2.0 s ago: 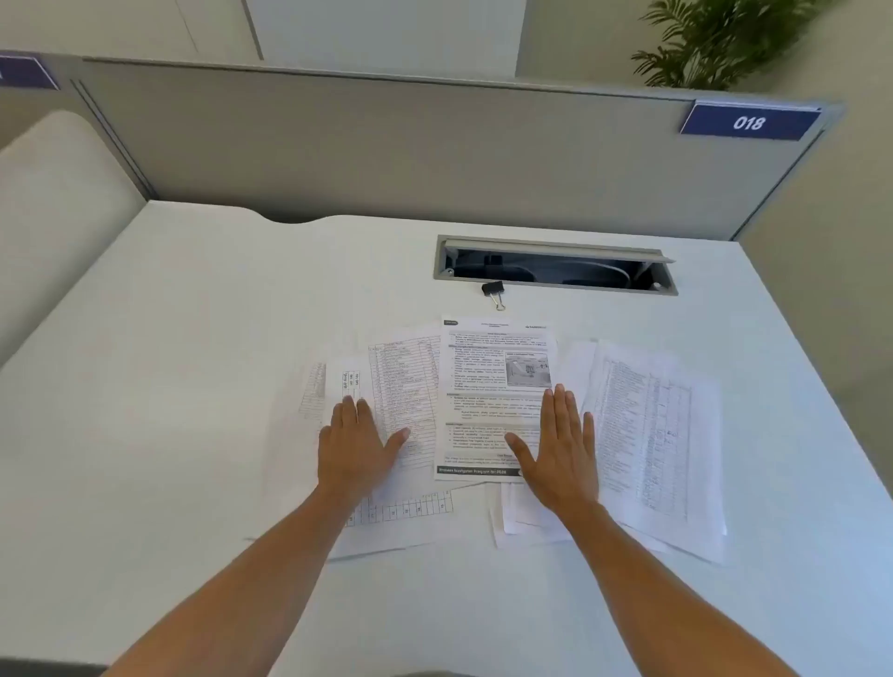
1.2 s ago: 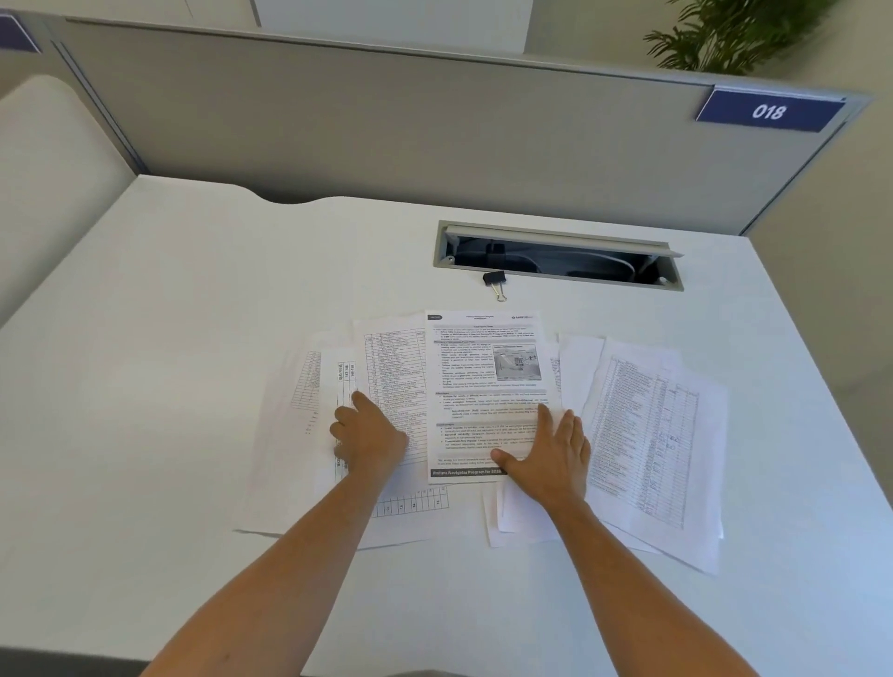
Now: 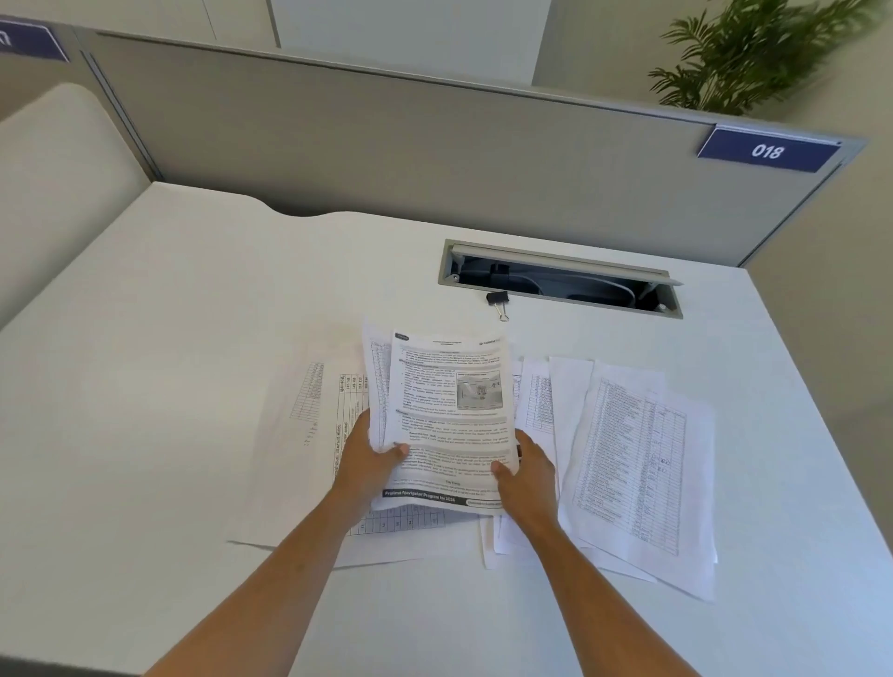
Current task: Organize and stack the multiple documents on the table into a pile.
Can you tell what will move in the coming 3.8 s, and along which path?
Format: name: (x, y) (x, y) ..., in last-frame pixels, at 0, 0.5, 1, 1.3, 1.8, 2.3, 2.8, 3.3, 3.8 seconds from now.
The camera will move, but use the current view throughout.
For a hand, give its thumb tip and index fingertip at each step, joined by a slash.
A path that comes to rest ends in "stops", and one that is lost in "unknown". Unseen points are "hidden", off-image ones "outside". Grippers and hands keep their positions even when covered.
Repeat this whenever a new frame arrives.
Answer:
printed sheets with photo: (446, 422) (453, 437) (478, 463) (478, 464) (476, 463) (478, 462) (532, 570) hidden hidden
sheets with landscape table: (346, 412) (346, 412) (359, 454) (358, 455) (358, 453) (367, 348) (478, 471) (481, 474) (487, 472)
sheets with long printed list: (286, 444) (286, 444) (286, 444) (286, 444) (286, 444) (286, 444) (286, 444) (286, 444) (339, 443)
left hand: (409, 446)/(390, 410) (406, 451)/(403, 419) (355, 452)/(285, 439) (357, 452)/(277, 431) (349, 450)/(312, 430) (385, 347)/(357, 309) (423, 436)/(388, 407) (434, 451)/(414, 427) (337, 441)/(270, 420)
right hand: (494, 463)/(496, 435) (496, 454)/(494, 438) (520, 469)/(520, 453) (521, 469)/(521, 457) (521, 472)/(522, 458) (522, 473)/(526, 448) (574, 441)/(529, 448) (515, 477)/(516, 452) (532, 476)/(532, 451)

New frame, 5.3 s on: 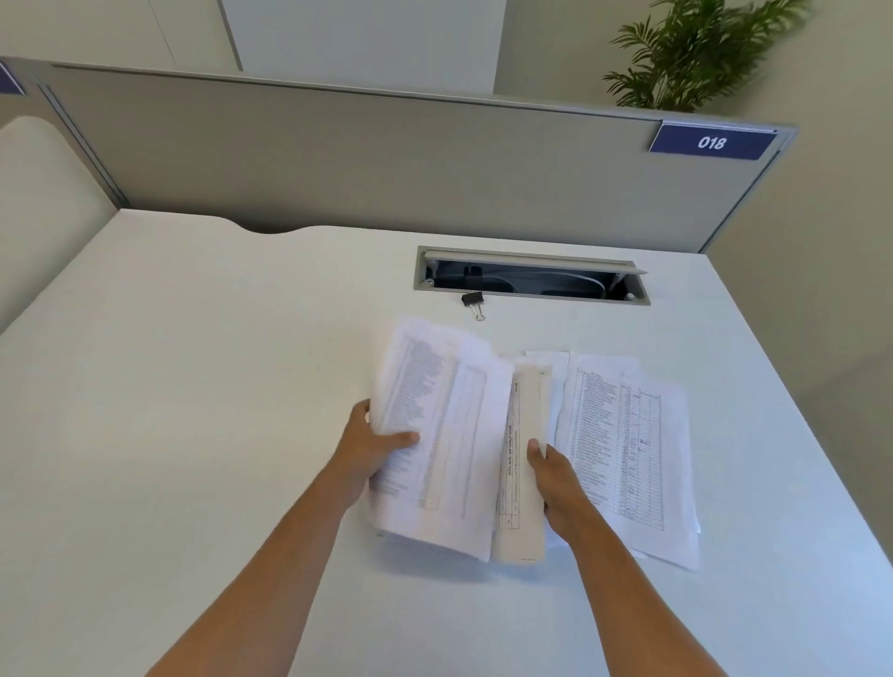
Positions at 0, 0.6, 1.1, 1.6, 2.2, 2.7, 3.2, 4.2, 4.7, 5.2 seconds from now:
sheets with long printed list: (440, 436) (460, 455) (460, 392) (470, 371) (474, 378) (434, 455) (432, 469) (385, 497) (374, 502) hidden
sheets with hand-marked list: (625, 456) (625, 456) (625, 456) (625, 456) (625, 456) (631, 454) (621, 457) (465, 451) (454, 464) (446, 440)
left hand: (422, 437)/(386, 407) (410, 458)/(380, 433) (412, 378)/(401, 347) (424, 379)/(406, 342) (422, 377)/(407, 354) (396, 429)/(380, 398) (388, 447)/(368, 419) (362, 408)/(376, 418) (401, 442)/(368, 416) (413, 428)/(383, 378)
right hand: (531, 441)/(515, 445) (501, 459)/(502, 433) (510, 415)/(509, 393) (510, 402)/(522, 363) (521, 400)/(538, 371) (530, 466)/(575, 435) (557, 476)/(565, 436) (423, 493)/(418, 448) (454, 472)/(482, 438) (494, 431)/(536, 397)

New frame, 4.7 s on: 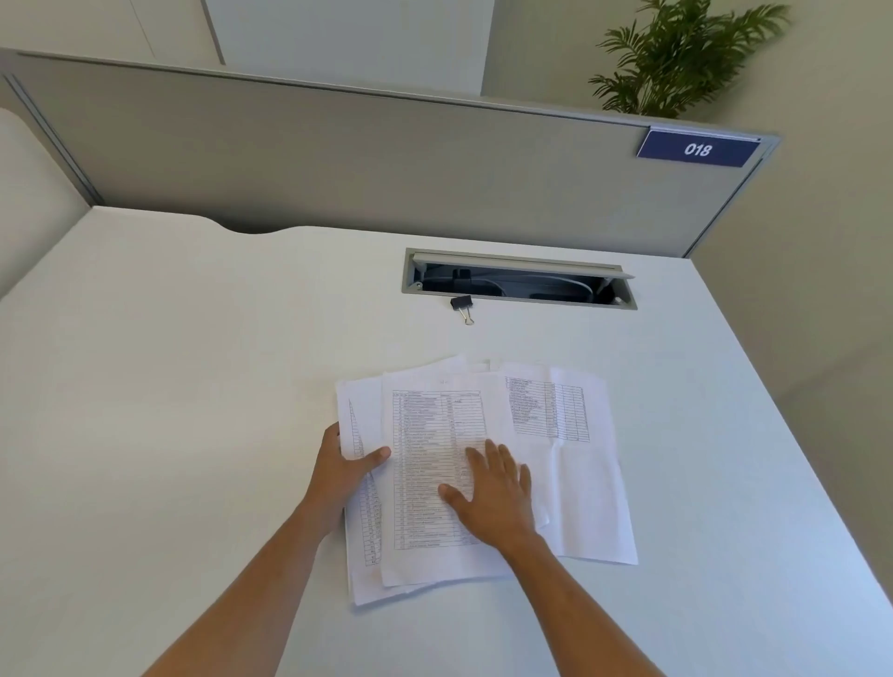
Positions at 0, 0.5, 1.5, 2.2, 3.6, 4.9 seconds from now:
sheets with hand-marked list: (444, 472) (435, 449) (447, 384) (416, 418) (399, 473) hidden
sheet with short printed table: (569, 461) (569, 461) (569, 461) (554, 467) (540, 452) (409, 473)
left hand: (389, 450)/(355, 423) (402, 437)/(372, 385) (402, 378)/(379, 343) (380, 402)/(370, 379) (363, 450)/(355, 428) (364, 454)/(354, 431)
right hand: (444, 480)/(472, 445) (484, 438)/(526, 404) (499, 401)/(506, 365) (568, 457)/(607, 437) (587, 457)/(590, 451) (525, 461)/(576, 451)

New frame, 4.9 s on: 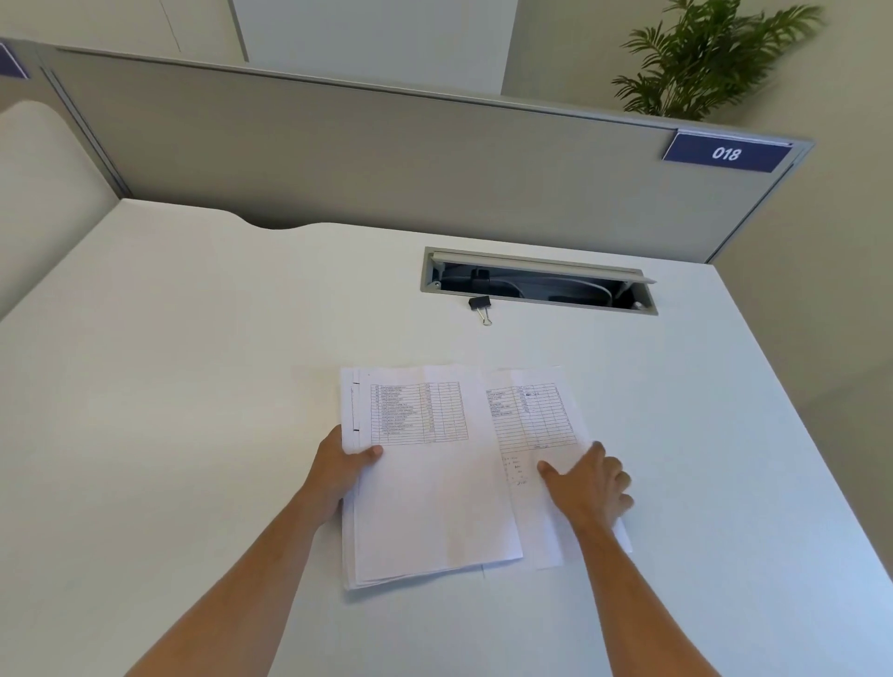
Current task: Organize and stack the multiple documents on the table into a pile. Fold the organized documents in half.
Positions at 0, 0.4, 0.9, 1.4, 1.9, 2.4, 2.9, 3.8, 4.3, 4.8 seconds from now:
sheet with short printed table: (426, 472) (426, 471) (426, 472) (408, 549) hidden hidden hidden hidden hidden hidden
creased papers with table and handwriting: (541, 463) (539, 463) (547, 421) (458, 398) (428, 472) (441, 465) (482, 359) (492, 370) (492, 380) (493, 371)
left hand: (380, 451)/(371, 428) (382, 451)/(372, 425) (381, 450)/(373, 428) (383, 445)/(378, 426) (396, 445)/(378, 427) (409, 453)/(396, 414) (436, 368)/(419, 326) (441, 344)/(427, 317) (444, 381)/(423, 344) (438, 370)/(431, 334)
right hand: (541, 464)/(593, 456) (542, 466)/(592, 453) (563, 396)/(571, 386) (502, 403)/(505, 396) (472, 463)/(501, 441) (488, 446)/(524, 430) (537, 371)/(538, 351) (546, 377)/(566, 337) (540, 410)/(556, 366) (550, 418)/(561, 388)

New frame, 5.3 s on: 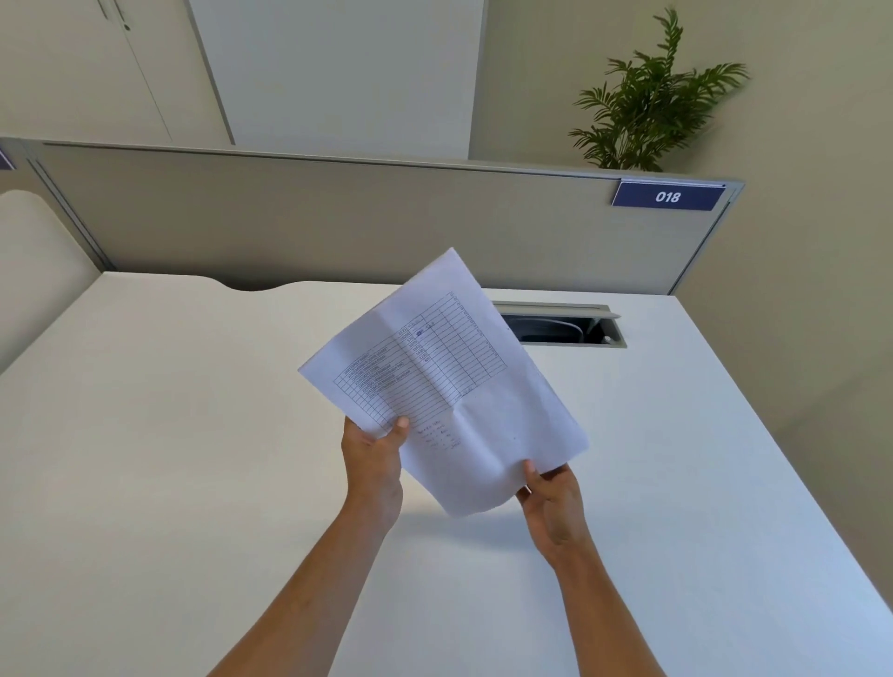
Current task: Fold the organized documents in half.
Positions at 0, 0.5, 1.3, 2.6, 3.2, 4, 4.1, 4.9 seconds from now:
creased papers with table and handwriting: (446, 388) (447, 418) (449, 416) (450, 434) (471, 405) (450, 393) (450, 402) (452, 424)
left hand: (410, 423)/(387, 391) (390, 445)/(359, 423) (381, 422)/(362, 397) (376, 453)/(363, 431) (376, 426)/(359, 428) (413, 395)/(404, 379) (412, 398)/(402, 380) (416, 431)/(396, 404)
right hand: (522, 460)/(524, 434) (522, 452)/(528, 427) (535, 418)/(540, 399) (528, 447)/(535, 430) (540, 445)/(542, 432) (526, 464)/(567, 440) (530, 452)/(571, 412) (500, 443)/(504, 411)

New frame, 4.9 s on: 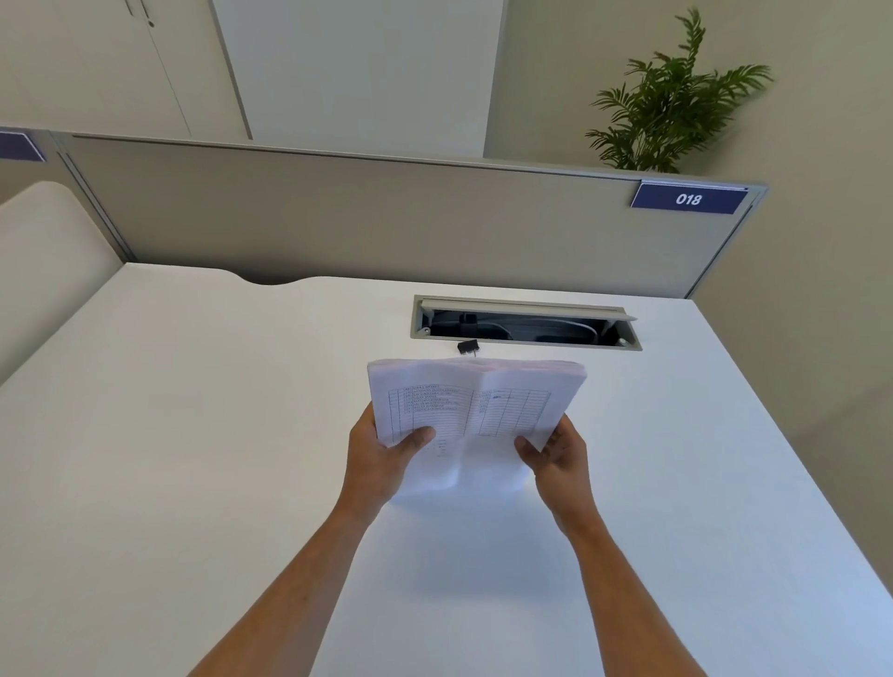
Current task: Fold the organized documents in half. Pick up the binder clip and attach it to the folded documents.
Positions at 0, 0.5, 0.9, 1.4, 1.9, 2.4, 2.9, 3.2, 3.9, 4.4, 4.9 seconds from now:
creased papers with table and handwriting: (469, 422) (467, 418) (467, 440) (463, 465) (463, 472) stops
left hand: (434, 428)/(414, 400) (423, 425)/(413, 400) (430, 417)/(409, 395) (429, 443)/(407, 415) (415, 437)/(390, 407) (490, 454)/(474, 428) (489, 457)/(475, 426) stops
right hand: (516, 443)/(522, 410) (521, 425)/(523, 404) (522, 423)/(531, 400) (509, 447)/(525, 422) (510, 455)/(521, 429) (508, 456)/(522, 434) (491, 405)/(498, 392) (472, 356)/(483, 360) (472, 370)/(480, 366) (474, 373)/(475, 369) (477, 383)/(474, 391)

